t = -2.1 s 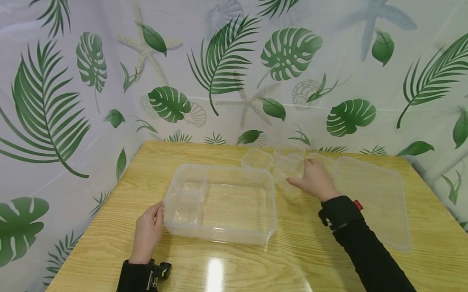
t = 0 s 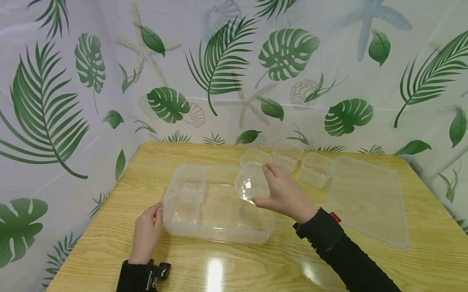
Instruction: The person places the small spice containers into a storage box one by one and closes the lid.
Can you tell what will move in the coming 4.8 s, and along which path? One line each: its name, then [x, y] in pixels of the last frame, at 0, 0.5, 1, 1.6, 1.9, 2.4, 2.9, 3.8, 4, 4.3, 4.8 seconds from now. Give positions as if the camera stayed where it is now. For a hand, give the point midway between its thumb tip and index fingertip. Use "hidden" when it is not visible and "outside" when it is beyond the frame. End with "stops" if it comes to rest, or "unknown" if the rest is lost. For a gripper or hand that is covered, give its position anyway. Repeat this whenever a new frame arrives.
small clear plastic container: [253, 183] [246, 198] [244, 205] [243, 206] [243, 207] [243, 206] [239, 202] [232, 195] [230, 194] [227, 191] [222, 189]
right hand: [263, 180] [256, 191] [254, 196] [254, 197] [258, 197] [261, 199] [256, 194] [251, 191] [248, 189] [246, 188] [241, 185]

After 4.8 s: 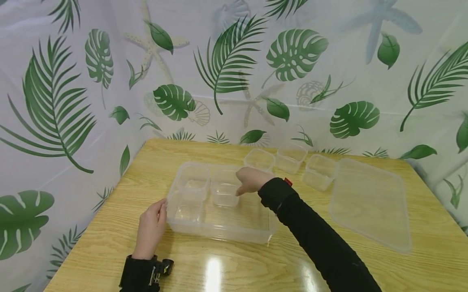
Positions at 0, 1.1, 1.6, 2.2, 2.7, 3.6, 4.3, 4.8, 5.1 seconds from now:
right hand: [245, 185] [240, 184] [239, 182] [237, 182] [247, 166] [262, 157] [259, 162] [263, 164] [264, 164]

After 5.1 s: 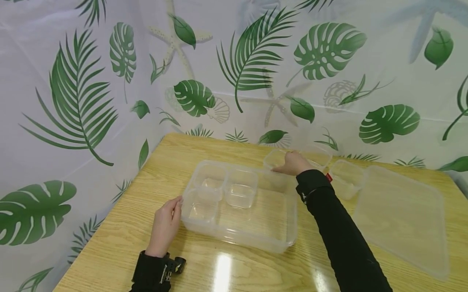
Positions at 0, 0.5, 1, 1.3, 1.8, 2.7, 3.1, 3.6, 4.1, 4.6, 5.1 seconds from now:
small clear plastic container: [276, 163] [277, 162] [279, 151] [280, 157] [283, 196] [271, 213] [268, 215] stops
right hand: [283, 167] [284, 160] [287, 148] [288, 157] [291, 194] [279, 209] [275, 209] [274, 210] [274, 208] [284, 211] [283, 214]

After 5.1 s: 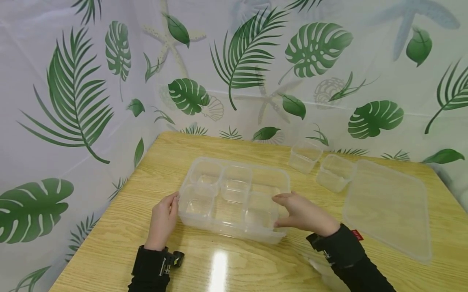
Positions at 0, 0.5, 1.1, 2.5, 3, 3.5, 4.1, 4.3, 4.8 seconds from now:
small clear plastic container: [262, 209] [248, 211] [234, 210] [231, 208] stops
right hand: [277, 207] [264, 206] [256, 203] [256, 200] [301, 177] [332, 173] [343, 175] [342, 178] [343, 186]

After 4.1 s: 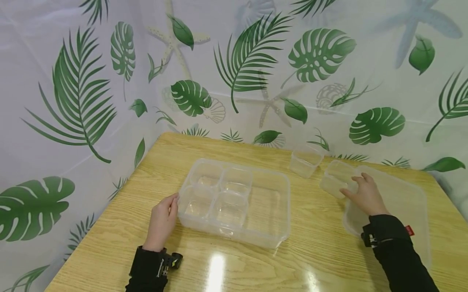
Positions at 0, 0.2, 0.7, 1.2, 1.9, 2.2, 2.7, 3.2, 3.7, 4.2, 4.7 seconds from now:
small clear plastic container: [339, 179] [340, 179] [339, 183] [339, 184] [339, 185] [340, 185] [339, 183] [320, 178] [296, 190] [283, 195] [273, 204]
right hand: [344, 180] [343, 183] [344, 191] [344, 178] [343, 180] [344, 180] [344, 176] [326, 176] [305, 187] [292, 191] [281, 198]

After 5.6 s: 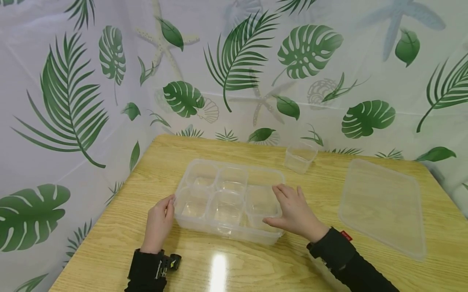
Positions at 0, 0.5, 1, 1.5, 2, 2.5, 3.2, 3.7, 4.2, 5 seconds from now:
small clear plastic container: [263, 205] [262, 206] [262, 207] [261, 205] [263, 196] [265, 190] stops
right hand: [273, 199] [273, 201] [269, 201] [269, 196] [268, 188] [269, 183] [270, 180] [291, 160] [304, 152] [305, 161]

